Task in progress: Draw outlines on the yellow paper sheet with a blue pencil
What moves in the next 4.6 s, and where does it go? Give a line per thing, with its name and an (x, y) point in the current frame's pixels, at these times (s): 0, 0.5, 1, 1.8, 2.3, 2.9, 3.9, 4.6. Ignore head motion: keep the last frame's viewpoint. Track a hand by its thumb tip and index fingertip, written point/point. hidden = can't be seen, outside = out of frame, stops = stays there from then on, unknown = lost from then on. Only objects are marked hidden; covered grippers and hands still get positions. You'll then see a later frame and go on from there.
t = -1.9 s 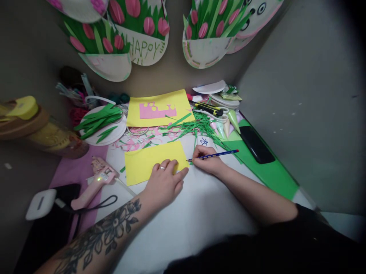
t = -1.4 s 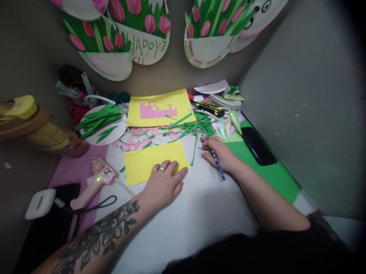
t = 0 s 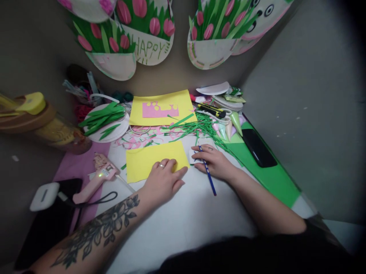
blue pencil: (208, 171) (205, 171) (201, 168) (215, 164) (221, 159) (199, 166) (215, 156) (234, 143)
yellow paper sheet with a ragged edge: (157, 161) (157, 161) (157, 161) (157, 161) (157, 161) (156, 162) (177, 168) (194, 163)
small white card with a blue character: (196, 156) (193, 154) (192, 152) (196, 146) hidden hidden (202, 143) (222, 128)
left hand: (183, 182)/(186, 170) (183, 182)/(187, 170) (183, 182)/(187, 170) (183, 183)/(182, 173) (182, 184)/(175, 176) (178, 188)/(174, 184) (154, 167)/(151, 162) (170, 152)/(167, 151)
right hand: (197, 164)/(193, 159) (192, 163)/(189, 161) (190, 161)/(188, 159) (200, 151)/(195, 150) (215, 151)/(193, 149) (185, 163)/(189, 152) (205, 150)/(207, 144) (221, 135)/(228, 132)

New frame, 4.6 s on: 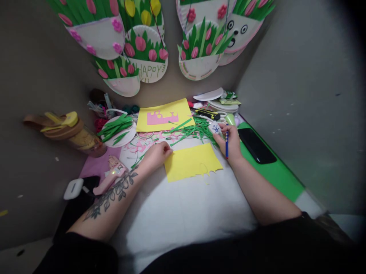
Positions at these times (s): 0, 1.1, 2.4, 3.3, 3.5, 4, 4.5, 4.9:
blue pencil: (227, 141) (193, 120) (206, 160) (183, 140) (181, 144) (175, 140) (189, 145) (196, 150)
yellow paper sheet with a ragged edge: (193, 162) (194, 164) (191, 155) (188, 158) stops
small white card with a blue character: (216, 129) (183, 135) (175, 139) (179, 141) (178, 141) (169, 140) (162, 142) (162, 142)
left hand: (170, 152)/(168, 151) (167, 162)/(168, 162) (169, 162)/(168, 155) (170, 168)/(168, 162) (170, 168)/(168, 162) (170, 168)/(168, 162) (171, 168)/(168, 160) (170, 164)/(170, 160)
right hand: (215, 134)/(221, 132) (178, 131)/(186, 129) (194, 151)/(191, 152) (182, 139)/(176, 135) (178, 141)/(173, 140) (170, 140)/(172, 138) (182, 142)/(183, 141) (185, 142)/(183, 141)

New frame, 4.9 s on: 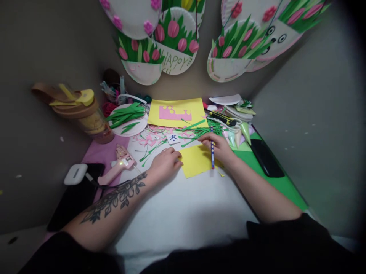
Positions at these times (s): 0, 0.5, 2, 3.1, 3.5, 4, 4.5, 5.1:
blue pencil: (212, 152) (214, 154) (209, 160) (207, 159) (207, 158) (207, 159) (208, 158) (211, 157)
right hand: (202, 142)/(198, 140) (200, 145)/(194, 151) (191, 161)/(195, 162) (190, 160)/(193, 161) (190, 159)/(193, 161) (190, 161)/(193, 162) (192, 163)/(194, 163) (195, 162)/(197, 163)

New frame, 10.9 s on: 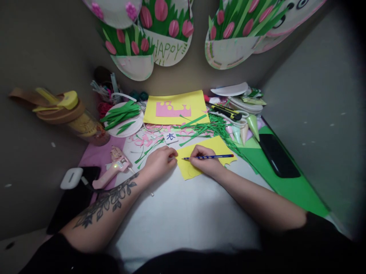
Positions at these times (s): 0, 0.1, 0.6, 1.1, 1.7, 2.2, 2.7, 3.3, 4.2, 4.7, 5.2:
blue pencil: (208, 157) (209, 157) (209, 156) (205, 157) (214, 151) (210, 154) (205, 155) stops
right hand: (191, 159)/(194, 160) (192, 159)/(195, 160) (192, 159)/(196, 160) (189, 159)/(192, 160) (194, 151)/(198, 153) (189, 157)/(194, 156) (187, 159)/(191, 161) (186, 161)/(190, 162) (187, 162)/(190, 164) stops

